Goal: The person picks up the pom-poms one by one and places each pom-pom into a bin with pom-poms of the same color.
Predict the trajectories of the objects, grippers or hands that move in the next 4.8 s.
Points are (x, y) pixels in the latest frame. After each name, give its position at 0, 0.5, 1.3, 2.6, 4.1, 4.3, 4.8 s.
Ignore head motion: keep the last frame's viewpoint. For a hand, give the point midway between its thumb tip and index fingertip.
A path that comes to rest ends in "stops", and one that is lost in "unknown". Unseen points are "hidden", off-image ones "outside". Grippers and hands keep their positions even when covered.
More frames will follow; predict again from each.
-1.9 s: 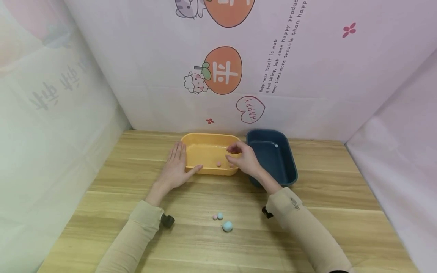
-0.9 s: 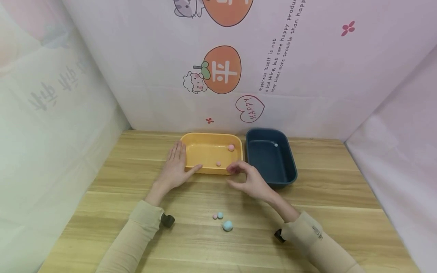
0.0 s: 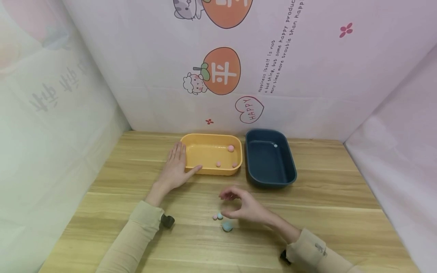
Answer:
small pink pom-pom: (214, 217) (214, 217) (214, 217) (216, 212) (221, 152) (222, 149) (219, 160)
right hand: (225, 205) (220, 219) (219, 222) (219, 214) (225, 154) (226, 150) (227, 147)

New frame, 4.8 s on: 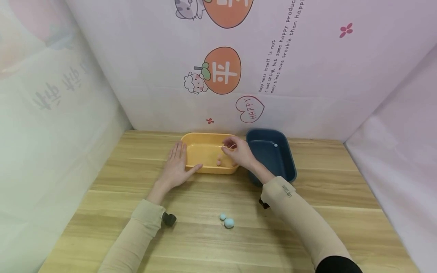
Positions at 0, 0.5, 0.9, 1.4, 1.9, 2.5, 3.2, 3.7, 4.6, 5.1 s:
right hand: (227, 146) (248, 153) (266, 157) (284, 156) stops

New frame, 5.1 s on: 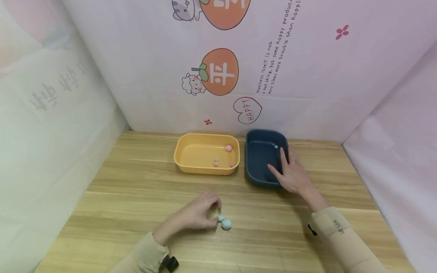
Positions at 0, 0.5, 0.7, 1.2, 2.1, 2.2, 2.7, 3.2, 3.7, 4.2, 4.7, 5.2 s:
medium light blue pom-pom: (221, 218) (222, 219) (222, 218) (221, 211) (238, 186) (241, 183) (250, 173) (257, 168) (259, 159) (257, 158) (264, 166) (264, 166)
left hand: (223, 216) (226, 222) (226, 222) (225, 214) (242, 189) (245, 185) (254, 175) (261, 171) (263, 162) (263, 159) (262, 165) (255, 181)

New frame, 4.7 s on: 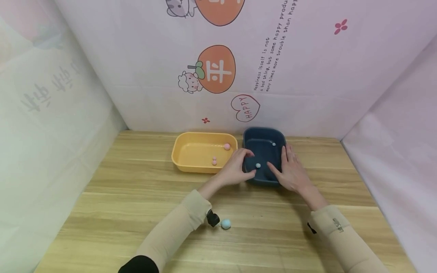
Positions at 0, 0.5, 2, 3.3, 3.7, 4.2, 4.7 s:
large light blue pom-pom: (226, 224) (226, 224) (226, 220) (233, 207) (237, 201) (242, 194) (246, 189)
left hand: (260, 163) (253, 180) (231, 221) (238, 210) (241, 204) (247, 196) (251, 191)

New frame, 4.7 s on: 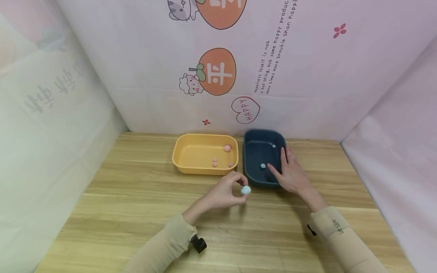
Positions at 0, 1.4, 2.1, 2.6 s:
large light blue pom-pom: (246, 190) (254, 166) (256, 159) (256, 178)
left hand: (251, 192) (259, 168) (261, 160) (261, 160)

